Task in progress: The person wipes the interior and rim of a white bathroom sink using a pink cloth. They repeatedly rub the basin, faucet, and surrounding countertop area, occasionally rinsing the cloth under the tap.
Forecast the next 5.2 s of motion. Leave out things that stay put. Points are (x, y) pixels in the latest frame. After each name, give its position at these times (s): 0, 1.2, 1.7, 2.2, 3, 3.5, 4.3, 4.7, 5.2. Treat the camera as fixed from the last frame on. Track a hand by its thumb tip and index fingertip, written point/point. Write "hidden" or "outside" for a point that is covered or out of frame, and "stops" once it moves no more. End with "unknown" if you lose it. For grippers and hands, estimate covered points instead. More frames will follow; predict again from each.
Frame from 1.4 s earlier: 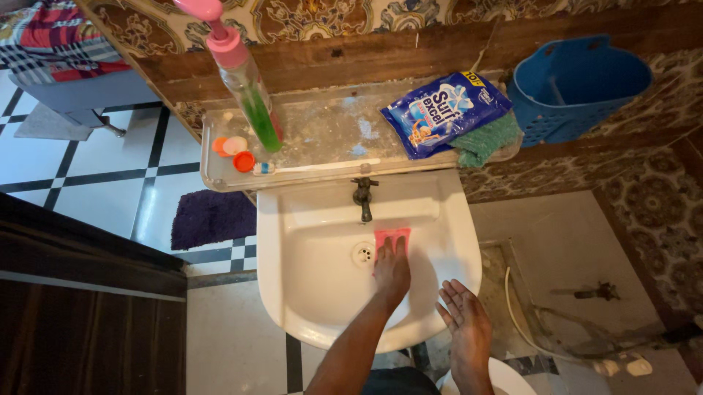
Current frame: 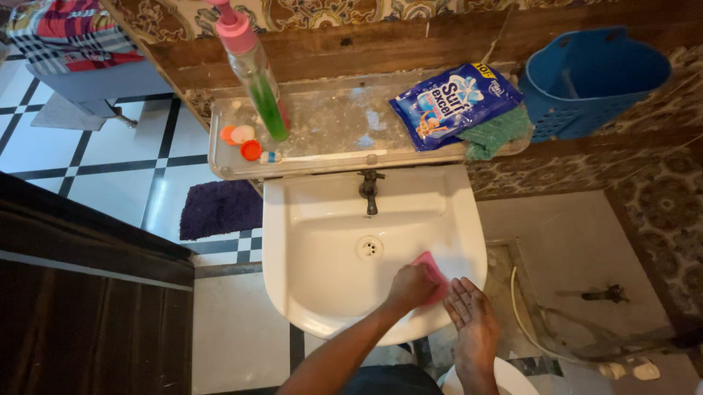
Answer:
pink cloth: (432, 276) (393, 307) (353, 298) (309, 276) (313, 252) (330, 241) (342, 231) (353, 229) (351, 234)
left hand: (436, 283)/(429, 279) (395, 310)/(395, 309) (362, 302)/(363, 302) (338, 285)/(334, 285) (325, 270)/(320, 264) (339, 254)/(341, 247) (352, 244)/(355, 231) (361, 242)/(367, 228) (358, 249)/(365, 233)
right hand: (478, 295)/(464, 281) (469, 295)/(461, 282) (437, 292)/(429, 280) (425, 286)/(415, 276) (407, 284)/(395, 277) (415, 278)/(402, 272) (415, 267)/(400, 261) (424, 266)/(409, 261) (430, 268)/(414, 262)

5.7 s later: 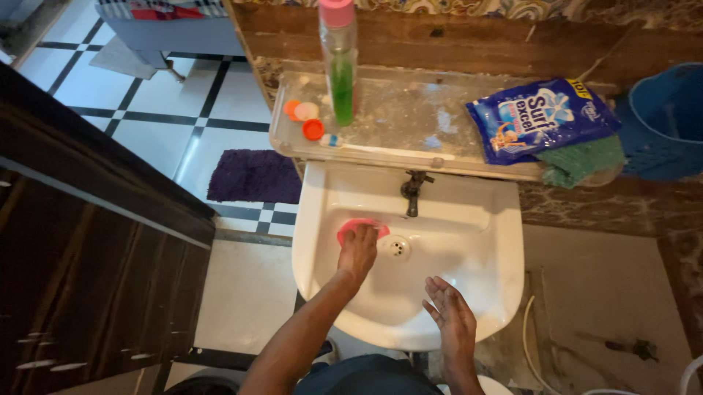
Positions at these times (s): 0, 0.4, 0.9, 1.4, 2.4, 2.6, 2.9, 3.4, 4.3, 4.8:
pink cloth: (360, 230) (347, 234) (345, 227) (338, 230) (334, 225) (329, 240) (339, 288) (336, 294) (397, 336) (382, 329)
left hand: (367, 245)/(369, 230) (365, 252)/(373, 234) (357, 251)/(354, 231) (346, 251)/(343, 229) (342, 251)/(341, 232) (341, 279)/(337, 257) (347, 302)/(334, 272) (358, 301)/(347, 291) (411, 354)/(408, 321) (392, 353)/(395, 315)
right hand: (454, 291)/(437, 281) (445, 292)/(428, 281) (439, 293)/(422, 281) (437, 299)/(421, 288) (439, 319)/(423, 305) (435, 322)/(420, 309) (428, 328)/(414, 314) (436, 333)/(422, 321) (464, 340)/(453, 322) (487, 353)/(476, 337)

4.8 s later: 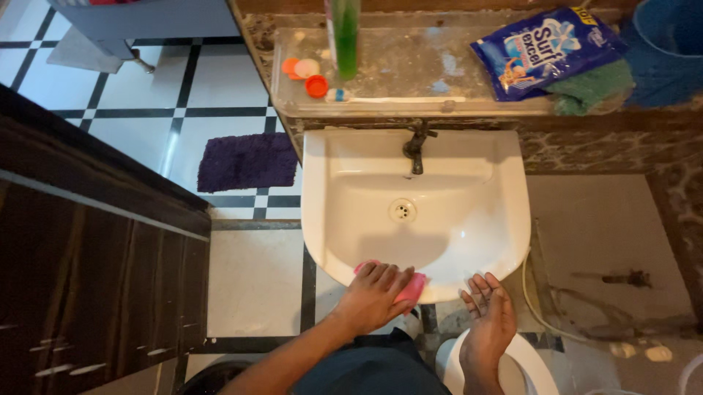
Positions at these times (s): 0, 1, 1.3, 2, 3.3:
pink cloth: (398, 283) (487, 243) (490, 252) (478, 207) (521, 182)
left hand: (410, 303)/(409, 268) (503, 251)/(474, 226) (495, 278)/(488, 246) (481, 226)/(478, 203) (522, 205)/(522, 180)
right hand: (500, 291)/(488, 278) (550, 315)/(540, 299) (546, 308)/(537, 293) (554, 297)/(543, 284) (555, 283)/(542, 269)

